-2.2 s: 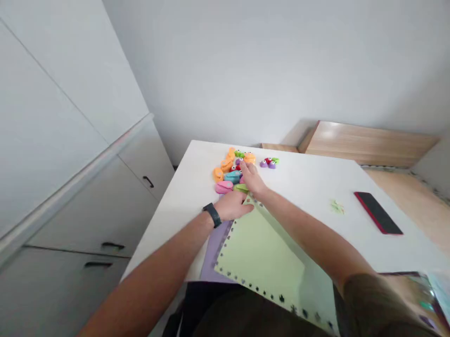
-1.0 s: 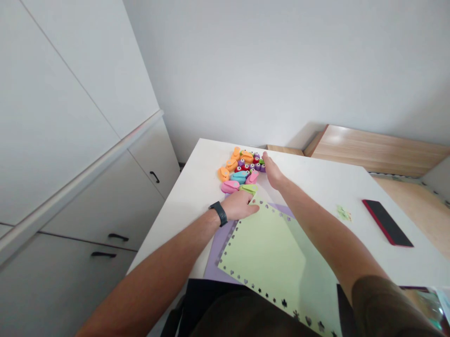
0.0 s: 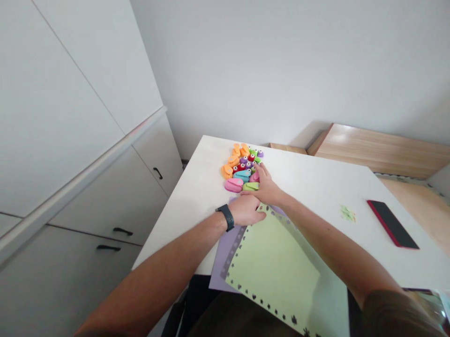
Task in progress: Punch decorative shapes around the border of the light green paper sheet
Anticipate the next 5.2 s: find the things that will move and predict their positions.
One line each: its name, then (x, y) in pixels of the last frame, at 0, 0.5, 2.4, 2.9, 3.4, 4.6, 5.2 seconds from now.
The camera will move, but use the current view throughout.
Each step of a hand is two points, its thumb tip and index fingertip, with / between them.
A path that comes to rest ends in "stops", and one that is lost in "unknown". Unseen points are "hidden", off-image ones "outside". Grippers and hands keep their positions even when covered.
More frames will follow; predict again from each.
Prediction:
light green paper sheet: (285, 269) (284, 269) (282, 258) (281, 252) (281, 249) stops
purple paper sheet: (222, 259) (222, 246) stops
large pink craft punch: (233, 185) (221, 181) (217, 177) stops
large green craft punch: (250, 186) (240, 178) (235, 176) (235, 176) (235, 176) (235, 176) (230, 172)
medium pink craft punch: (255, 176) hidden (249, 170) (249, 170) (249, 170) (248, 170) (247, 167)
blue craft punch: (243, 175) (237, 170) (235, 166) (235, 166) (235, 166) (235, 166) (232, 163)
left hand: (265, 215)/(256, 217) (264, 215)/(257, 217) (261, 207)/(256, 211) (259, 203)/(253, 207) stops
right hand: (242, 194)/(255, 163) (229, 183)/(247, 158) unknown

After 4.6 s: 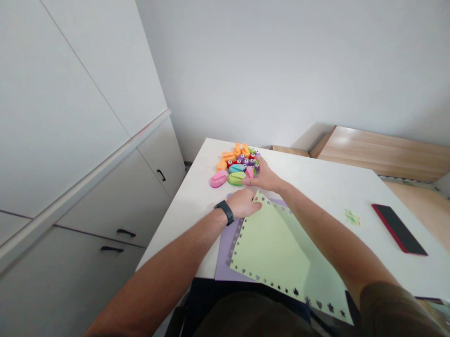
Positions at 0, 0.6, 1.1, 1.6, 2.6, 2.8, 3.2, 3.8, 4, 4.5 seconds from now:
light green paper sheet: (283, 251) (283, 251) (282, 249) (280, 241) (286, 238) (285, 237) stops
left hand: (260, 205)/(255, 209) (260, 204)/(255, 209) (260, 204)/(256, 207) (259, 200)/(254, 204) (264, 198)/(257, 203) (264, 196)/(258, 201) (261, 193)/(254, 197) (263, 191)/(250, 196) stops
right hand: (245, 179)/(256, 155) (237, 180)/(253, 154) (252, 183)/(264, 159) (277, 195)/(285, 173) (305, 191)/(300, 187) (304, 191)/(299, 187) (304, 193)/(299, 189) stops

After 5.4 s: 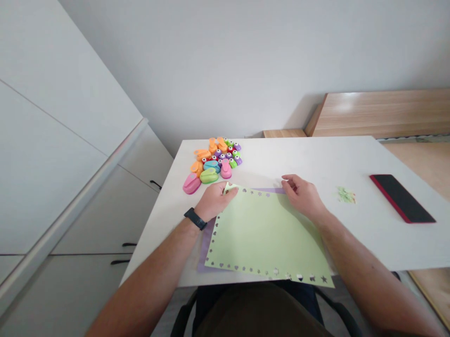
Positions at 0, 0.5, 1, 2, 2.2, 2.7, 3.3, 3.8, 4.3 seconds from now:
light green paper sheet: (266, 234) (265, 234) (264, 234) (268, 238) (270, 240) (270, 240) (267, 243) stops
left hand: (238, 188)/(229, 197) (237, 187)/(228, 196) (236, 188)/(233, 194) (238, 193)/(236, 195) stops
right hand: (284, 183)/(282, 179) (284, 183)/(282, 179) (284, 183)/(282, 180) (286, 183)/(285, 182) (286, 183)/(286, 182) (286, 182)/(286, 182) (232, 176)/(221, 165) (230, 172)/(222, 167) (233, 168)/(233, 158)

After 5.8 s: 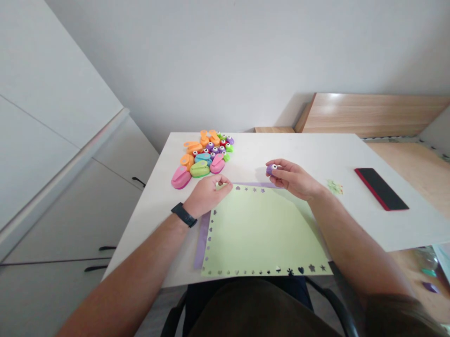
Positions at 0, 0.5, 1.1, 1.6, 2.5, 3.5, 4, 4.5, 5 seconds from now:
small purple craft punch: (271, 170) (271, 174) (268, 180) (269, 185) (269, 189) stops
right hand: (273, 171)/(268, 166) (270, 179)/(266, 171) (268, 185)/(261, 175) (269, 191)/(262, 184) (270, 195)/(262, 188) stops

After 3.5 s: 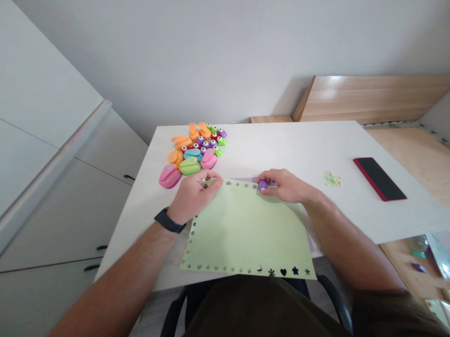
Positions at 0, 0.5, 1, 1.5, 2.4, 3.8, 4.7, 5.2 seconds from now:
left hand: (222, 180)/(220, 182) (222, 180)/(220, 183) (222, 181)/(221, 182) (222, 181)/(220, 182) (222, 181)/(219, 174) (253, 189)/(251, 190) stops

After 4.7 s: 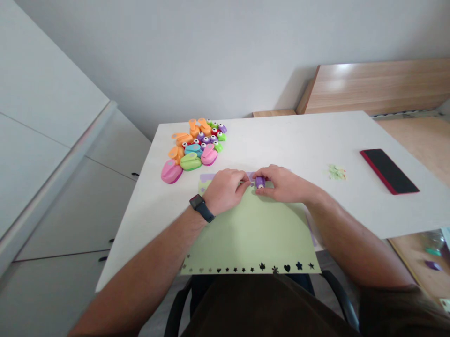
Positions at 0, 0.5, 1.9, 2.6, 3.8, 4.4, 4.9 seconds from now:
left hand: (249, 183)/(248, 185) (249, 183)/(248, 186) (250, 184)/(248, 186) (259, 191)/(252, 181) (262, 195)/(257, 181) stops

